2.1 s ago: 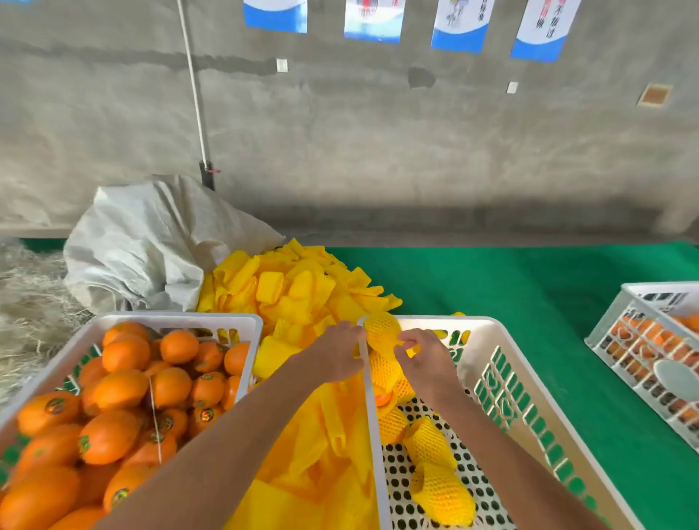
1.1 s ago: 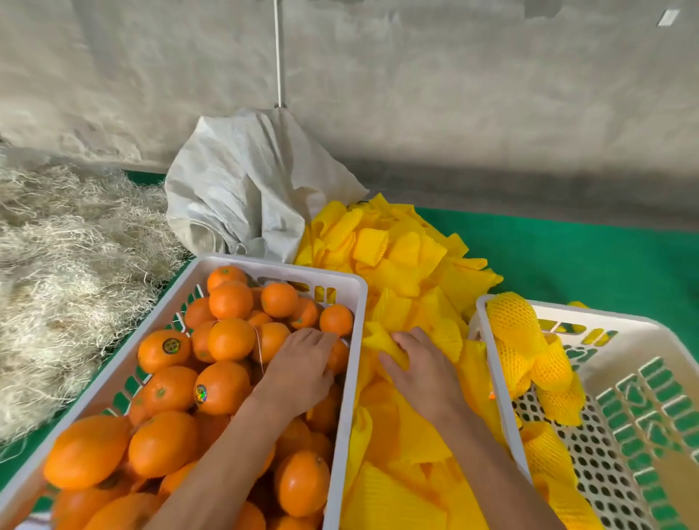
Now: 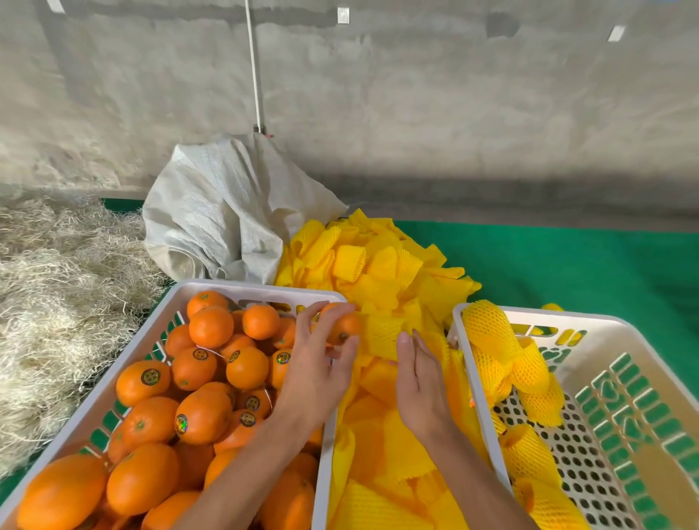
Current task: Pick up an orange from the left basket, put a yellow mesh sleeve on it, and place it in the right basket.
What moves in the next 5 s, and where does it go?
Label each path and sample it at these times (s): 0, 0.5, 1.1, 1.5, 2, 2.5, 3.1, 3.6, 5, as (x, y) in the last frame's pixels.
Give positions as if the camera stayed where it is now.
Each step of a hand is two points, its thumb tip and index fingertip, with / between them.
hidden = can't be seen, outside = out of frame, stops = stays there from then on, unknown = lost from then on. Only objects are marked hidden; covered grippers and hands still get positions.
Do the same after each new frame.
orange: (341, 326) (394, 345) (399, 364) (392, 355) (368, 333) (349, 332) (375, 344) (363, 342) (586, 473)
yellow mesh sleeve: (384, 334) (390, 313) (386, 330) (379, 328) (374, 321) (361, 324) (380, 322) (369, 324) (648, 485)
left hand: (355, 335)/(356, 304) (402, 364)/(385, 324) (398, 367)/(395, 337) (383, 350)/(389, 345) (375, 340)/(360, 324) (360, 337)/(350, 319) (387, 358)/(377, 329) (374, 348)/(364, 326) (300, 367)/(311, 338)
right hand: (398, 337)/(381, 338) (377, 353)/(392, 331) (373, 362)/(392, 354) (369, 358)/(381, 344) (393, 333)/(408, 325) (369, 355)/(364, 344) (398, 338)/(396, 346) (378, 346)/(377, 341) (423, 351)/(427, 335)

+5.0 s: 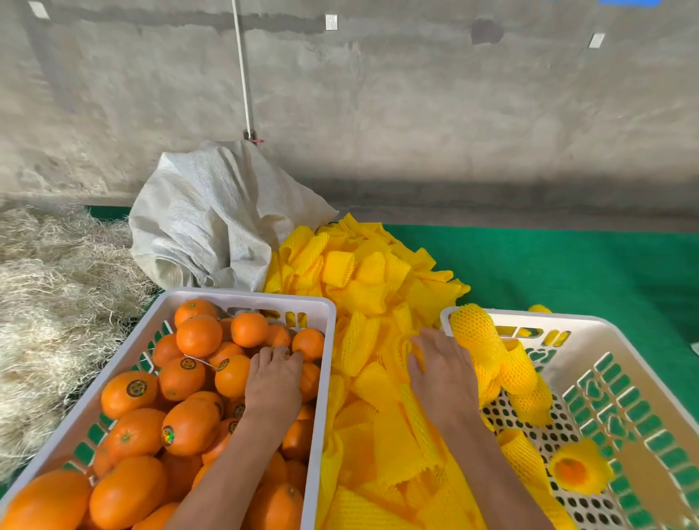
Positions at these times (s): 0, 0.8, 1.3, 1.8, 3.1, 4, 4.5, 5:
orange: (301, 380) (375, 348) (334, 339) (329, 346) (362, 345) hidden hidden hidden
yellow mesh sleeve: (402, 355) (420, 342) (391, 342) (381, 335) (359, 346) (507, 324) (522, 455) (522, 455)
orange: hidden hidden hidden hidden hidden hidden (327, 333) (357, 339)
yellow mesh sleeve: hidden hidden hidden hidden hidden hidden (393, 355) (399, 335)
left hand: (290, 373)/(301, 344) (393, 370)/(359, 314) (340, 331)/(330, 327) (312, 320)/(324, 317) (331, 330)/(358, 327) (286, 381)/(293, 347) (340, 352)/(338, 315) (373, 363)/(389, 335)
right hand: (411, 355)/(415, 338) (415, 339)/(420, 325) (409, 330)/(408, 324) (408, 330)/(400, 322) (378, 349)/(382, 317) (470, 322)/(525, 307) (379, 374)/(392, 347) (397, 343)/(402, 346)

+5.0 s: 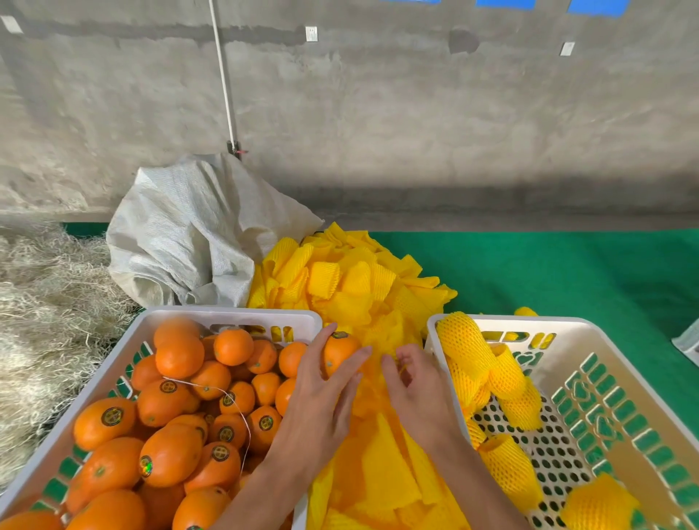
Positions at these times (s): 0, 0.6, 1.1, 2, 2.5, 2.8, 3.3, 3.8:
orange: (342, 354) (318, 366) (334, 393) (340, 401) (345, 399) (332, 359) (378, 390) (364, 373)
yellow mesh sleeve: (386, 348) (349, 357) (363, 381) (369, 384) (376, 385) (404, 370) (388, 357) (381, 349)
left hand: (359, 379)/(374, 349) (331, 359)/(335, 345) (328, 364)/(346, 361) (341, 346)/(362, 362) (348, 352)/(366, 363) (332, 359)/(328, 327) (378, 393)/(379, 372) (378, 379)/(358, 362)
right hand: (384, 355)/(389, 358) (369, 357)/(370, 361) (376, 348)/(358, 354) (370, 348)/(373, 342) (386, 345)/(366, 351) (417, 329)/(413, 333) (400, 333)/(400, 341) (388, 342)/(376, 348)

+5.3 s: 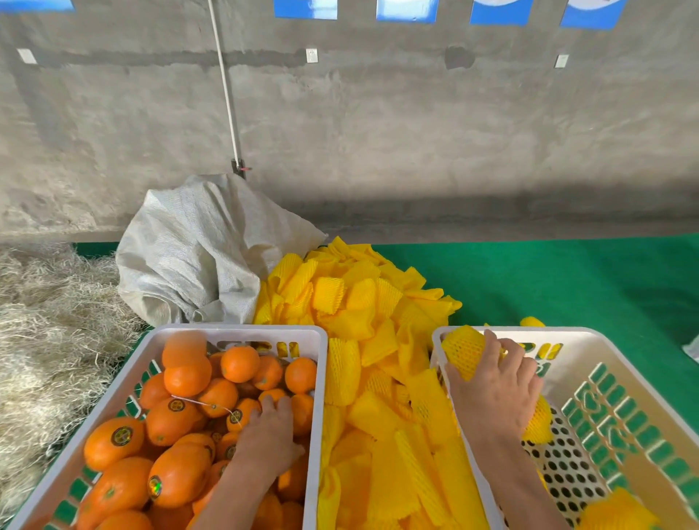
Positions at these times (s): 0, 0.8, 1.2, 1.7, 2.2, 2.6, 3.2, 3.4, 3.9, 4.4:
yellow mesh sleeve: (491, 355) (526, 478) stops
orange: hidden (299, 409) (291, 375) (331, 370) (326, 373) (347, 372) (385, 410) (386, 406) (351, 384) (340, 386)
yellow mesh sleeve: hidden hidden (405, 378) (370, 370) (389, 372) (401, 372) (389, 375) (392, 371) (376, 381) (354, 362)
left hand: (309, 439)/(288, 392) (310, 424)/(302, 390) (312, 378)/(279, 355) (346, 376)/(320, 344) (352, 382)/(319, 345) (377, 392)/(337, 341) (403, 443)/(388, 382) (403, 433)/(386, 371) (368, 383)/(364, 374) (363, 386)/(351, 377)
right hand: (447, 368)/(493, 340) (410, 395)/(407, 366) (395, 372)/(403, 364) (379, 375)/(363, 363) (389, 369)/(390, 359) (392, 363)/(398, 355) (374, 392)/(375, 372) (370, 390)/(373, 369) (383, 362)/(374, 364) (362, 380)/(361, 375)

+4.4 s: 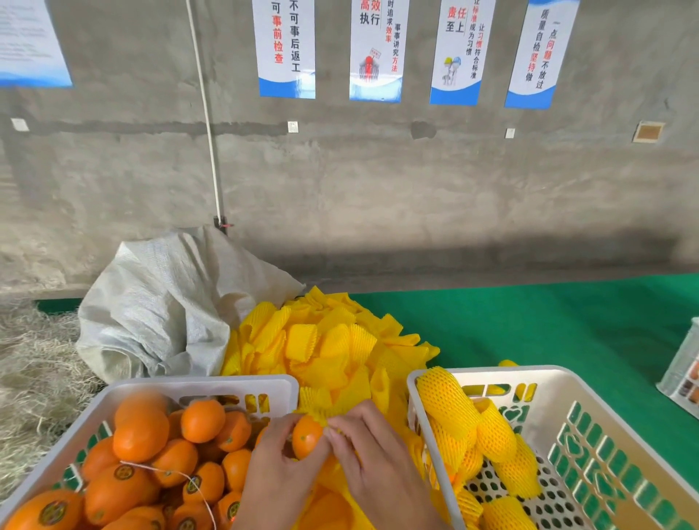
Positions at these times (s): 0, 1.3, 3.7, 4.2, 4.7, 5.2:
orange: (309, 437) (317, 433) hidden outside stops
yellow mesh sleeve: (322, 409) (323, 415) hidden outside stops
orange: hidden hidden hidden (266, 439) (333, 445) (319, 459)
yellow mesh sleeve: hidden hidden outside (381, 447) (355, 414) (327, 420)
left hand: (333, 436)/(320, 427) (332, 454)/(316, 412) (250, 524)/(265, 485) (276, 442)/(264, 414) (332, 428)/(341, 410) (325, 423)/(340, 420)
right hand: (330, 425)/(328, 420) (323, 451)/(336, 430) (321, 508)/(337, 476) (410, 392)/(402, 420) (359, 404)/(359, 405) (334, 433)/(332, 411)

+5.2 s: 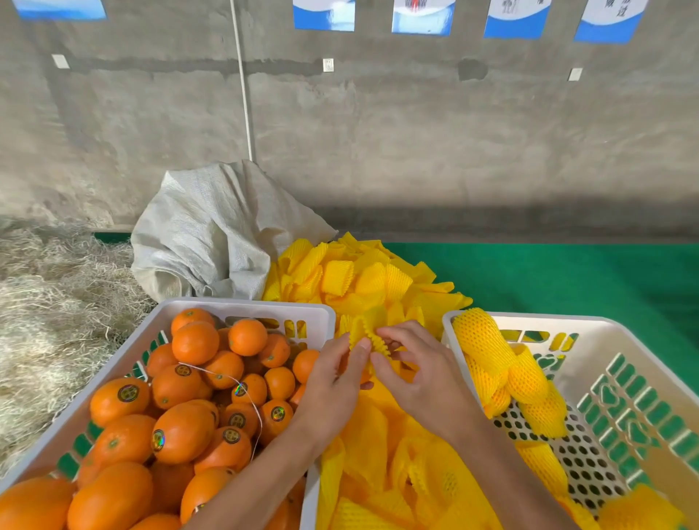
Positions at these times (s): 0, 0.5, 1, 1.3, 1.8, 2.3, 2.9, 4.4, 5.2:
orange: (360, 372) (356, 376) (362, 384) (349, 371) (383, 339) (362, 346) (363, 348) (376, 349) hidden
yellow mesh sleeve: (369, 339) (385, 352) (396, 356) (380, 350) (414, 333) (378, 341) (366, 347) (372, 356) (476, 307)
left hand: (367, 340)/(381, 340) (356, 348)/(374, 345) (373, 339)/(388, 345) (343, 320)/(364, 324) (380, 338)/(385, 330) (368, 337)/(381, 336) (337, 330)/(363, 329) (346, 331)/(369, 334) (326, 328)/(337, 321)
right hand: (375, 350)/(374, 332) (400, 330)/(383, 329) (409, 318)/(393, 325) (411, 305)/(389, 308) (433, 302)/(437, 343) (377, 353)/(370, 354) (410, 324)/(406, 329) (392, 358)/(378, 351) (440, 305)/(492, 293)

